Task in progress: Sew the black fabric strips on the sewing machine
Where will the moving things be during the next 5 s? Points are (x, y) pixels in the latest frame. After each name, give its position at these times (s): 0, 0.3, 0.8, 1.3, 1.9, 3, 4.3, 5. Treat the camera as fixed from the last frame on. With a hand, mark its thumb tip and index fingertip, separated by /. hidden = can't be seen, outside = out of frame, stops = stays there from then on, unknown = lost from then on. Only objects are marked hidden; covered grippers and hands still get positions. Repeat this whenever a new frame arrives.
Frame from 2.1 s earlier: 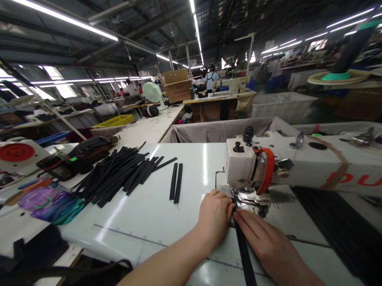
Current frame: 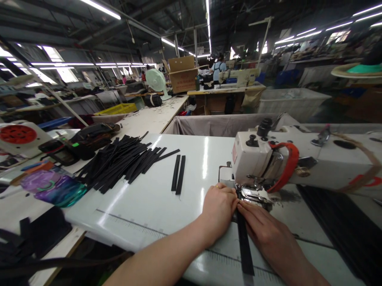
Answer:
black fabric strip: (243, 237) (244, 235) (243, 233) (245, 230) (240, 204) (240, 189) (186, 169) (186, 169)
black fabric strip: hidden hidden hidden hidden hidden hidden (289, 219) (247, 228)
left hand: (241, 199)/(238, 206) (240, 197)/(239, 206) (240, 198)/(238, 205) (240, 196)/(238, 205) (237, 195)/(240, 201) (240, 196)/(241, 206) (257, 209)/(253, 201) (238, 199)/(237, 201)
right hand: (251, 218)/(238, 206) (250, 217)/(238, 206) (250, 216)/(237, 205) (251, 213)/(238, 203) (257, 215)/(245, 219) (255, 209)/(241, 202) (289, 237)/(285, 223) (253, 219)/(239, 207)

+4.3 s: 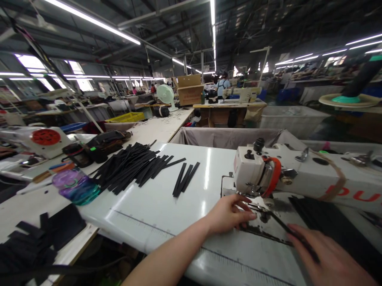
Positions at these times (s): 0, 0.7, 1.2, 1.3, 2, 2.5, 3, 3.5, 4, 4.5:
black fabric strip: (283, 225) (246, 233) (243, 224) (243, 224) (244, 223) (241, 212) (240, 202) (240, 202) (240, 201) (227, 178)
left hand: (255, 214)/(252, 208) (238, 207)/(237, 208) (240, 206)/(239, 208) (240, 206)/(239, 209) (238, 204)/(239, 208) (239, 202)/(241, 207) (239, 203)/(241, 209) (240, 204)/(241, 207) (239, 205)/(239, 204) (234, 195)/(236, 196)
right hand: (283, 241)/(280, 229) (252, 224)/(239, 213) (251, 229)/(238, 219) (251, 229)/(238, 218) (255, 230)/(239, 217) (256, 227)/(246, 230) (254, 222)/(241, 213) stops

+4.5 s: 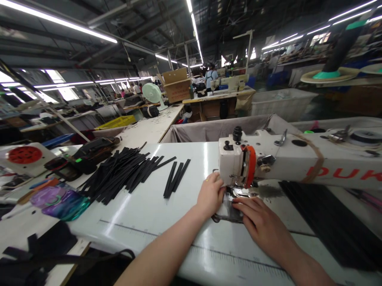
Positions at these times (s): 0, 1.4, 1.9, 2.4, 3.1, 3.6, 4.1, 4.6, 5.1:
black fabric strip: (217, 172) (235, 236) (236, 231) (236, 232) (237, 231) (235, 223) (231, 202) (230, 193) (229, 193)
left hand: (225, 188)/(227, 189) (234, 201)/(226, 201) (228, 201)/(231, 205) (230, 201)/(233, 204) (230, 200)/(233, 204) (228, 197)/(233, 200) stops
right hand: (247, 212)/(233, 207) (240, 226)/(226, 219) (247, 229)/(229, 218) (246, 228)/(229, 217) (245, 225)/(228, 213) (245, 217)/(230, 212) (242, 216)/(235, 221) (246, 210)/(232, 202) (245, 209)/(232, 201)

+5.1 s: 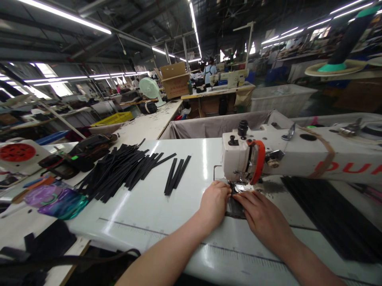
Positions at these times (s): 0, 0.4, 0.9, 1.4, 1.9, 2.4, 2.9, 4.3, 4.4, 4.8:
black fabric strip: (232, 189) (236, 189) (222, 176) (182, 176) stops
black fabric strip: hidden hidden (312, 211) (253, 246) (238, 227) (239, 226) (242, 229) (233, 189) stops
left hand: (231, 192)/(234, 197) (232, 192)/(233, 194) (227, 188)/(226, 182) (237, 197)/(238, 199) (233, 196)/(232, 201) (232, 195)/(233, 199) (231, 194)/(232, 199) (232, 192)/(235, 198) stops
right hand: (248, 205)/(235, 197) (252, 206)/(238, 200) (306, 203)/(305, 209) (251, 223)/(237, 219) (252, 230)/(232, 217) (252, 228)/(232, 214) (250, 223)/(232, 211) (248, 209)/(234, 199) stops

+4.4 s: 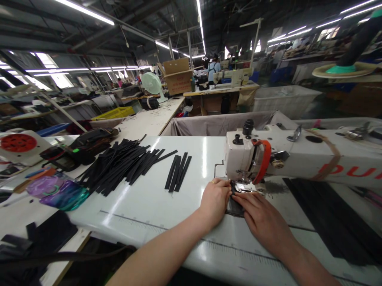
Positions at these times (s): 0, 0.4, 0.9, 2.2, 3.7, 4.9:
black fabric strip: (233, 188) (233, 186) (233, 187) (208, 180) (243, 225) (235, 208)
left hand: (232, 190)/(234, 195) (233, 189)/(233, 195) (233, 188)/(233, 193) (210, 179)/(214, 177) (225, 196)/(224, 194) (232, 202)/(233, 196)
right hand: (247, 208)/(233, 197) (247, 207)/(233, 196) (248, 207)/(233, 196) (249, 206)/(239, 205) (237, 212)/(228, 210) (242, 214)/(232, 207)

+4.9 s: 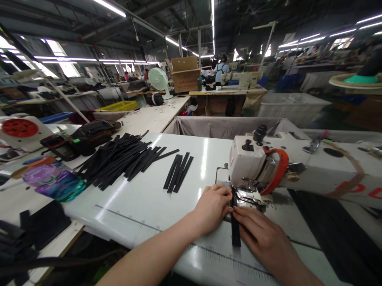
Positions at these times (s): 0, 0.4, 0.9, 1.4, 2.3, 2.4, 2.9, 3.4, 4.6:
black fabric strip: (235, 217) (236, 217) (238, 208) (237, 195) (237, 194) (237, 194) (238, 195) (238, 194) (186, 174)
left hand: (233, 209)/(234, 203) (232, 207)/(235, 201) (233, 203)/(235, 200) (234, 203)/(234, 200) (235, 200)/(235, 196) (235, 199)/(233, 199) (234, 199)/(234, 200) (233, 200)/(233, 201) (251, 214)/(249, 213)
right hand: (243, 224)/(233, 215) (243, 222)/(233, 215) (245, 225)/(238, 226) (245, 211)/(236, 204) (246, 211)/(237, 201) (246, 211)/(237, 201) (246, 211)/(237, 202) (247, 211)/(237, 203) (263, 239)/(255, 231)

